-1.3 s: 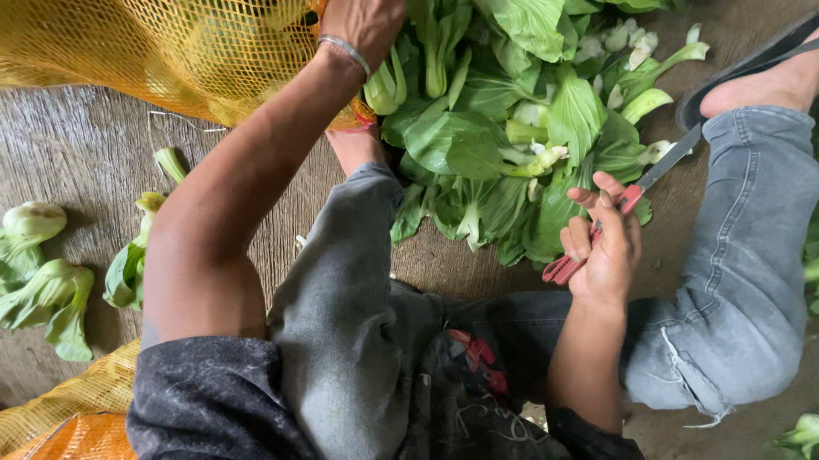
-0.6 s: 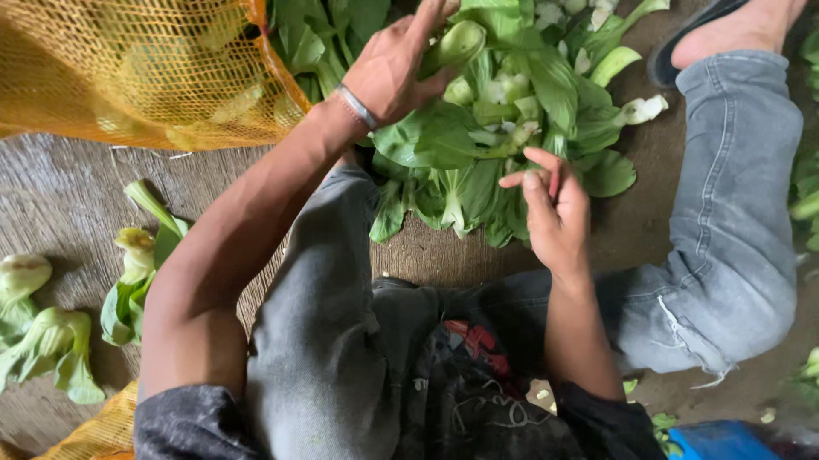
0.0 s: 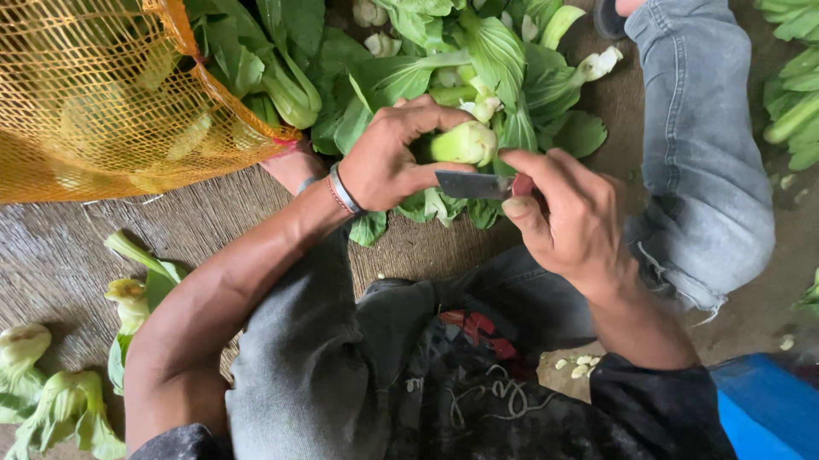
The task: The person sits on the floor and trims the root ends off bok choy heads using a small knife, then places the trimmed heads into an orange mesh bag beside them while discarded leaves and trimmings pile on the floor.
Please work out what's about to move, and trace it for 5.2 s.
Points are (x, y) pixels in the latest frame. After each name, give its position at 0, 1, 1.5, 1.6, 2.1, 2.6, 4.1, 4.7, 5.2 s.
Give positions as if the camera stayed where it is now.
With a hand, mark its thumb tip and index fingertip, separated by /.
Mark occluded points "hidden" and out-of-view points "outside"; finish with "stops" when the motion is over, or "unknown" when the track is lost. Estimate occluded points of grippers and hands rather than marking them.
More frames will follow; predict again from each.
small knife with red handle: (502, 187) (538, 124) (482, 199) (548, 222) (654, 156) (589, 159) (494, 173) (511, 148) (522, 153)
small bok choy head: (458, 143) (456, 167) (450, 209) (538, 176) hidden hidden hidden hidden hidden
plump bok choy head: (284, 84) (284, 84) (284, 84) (286, 85) (294, 89) (338, 48) (449, 138) (452, 176) (482, 157)
left hand: (464, 178)/(471, 122) (457, 196)/(471, 144) (386, 113)/(383, 74) (332, 92)/(328, 45) (302, 75)/(311, 54) (333, 83)/(347, 9) (454, 193)/(454, 89) (445, 220)/(464, 128) (465, 203)/(467, 121)
right hand: (505, 201)/(510, 153) (539, 141)/(542, 131) (471, 185)/(459, 179) (610, 169)/(578, 157) (648, 146)/(645, 126) (555, 152)/(545, 132) (493, 187)/(528, 152) (517, 149)/(543, 123) (476, 190)/(494, 132)

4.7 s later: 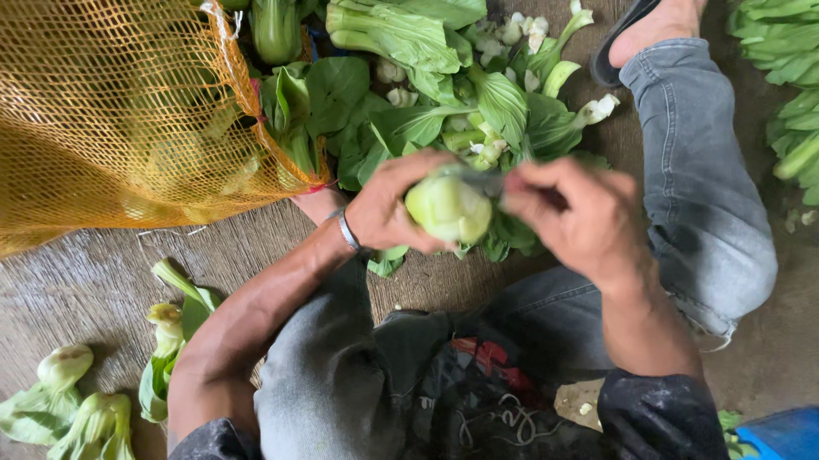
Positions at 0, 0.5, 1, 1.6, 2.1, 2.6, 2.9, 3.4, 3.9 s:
small knife with red handle: (509, 187) (522, 191) (571, 196) (513, 177) (562, 171) (526, 194) (485, 194) (494, 251) outside
plump bok choy head: (448, 208) (476, 193) (460, 203) (486, 175) (473, 196) (476, 194) (461, 194) (496, 227) outside
bok choy leaf with pale stalk: hidden hidden (512, 274) (492, 122) (492, 122) hidden hidden hidden hidden
bok choy leaf with pale stalk: hidden hidden hidden hidden (515, 192) (519, 138) hidden hidden hidden
left hand: (451, 253)/(467, 170) (471, 238)/(472, 164) (454, 239)/(472, 185) (475, 236)/(452, 140) (470, 236)/(472, 162) (469, 234)/(468, 160) (433, 172)/(442, 157) (354, 131)/(331, 114) (317, 132)/(309, 124)
right hand: (514, 187)/(537, 164) (479, 224)/(496, 173) (527, 219)/(520, 186) (464, 194)/(492, 148) (517, 177)/(527, 142) (486, 220)/(511, 171) (451, 213)/(458, 175) (487, 204)/(471, 204) outside

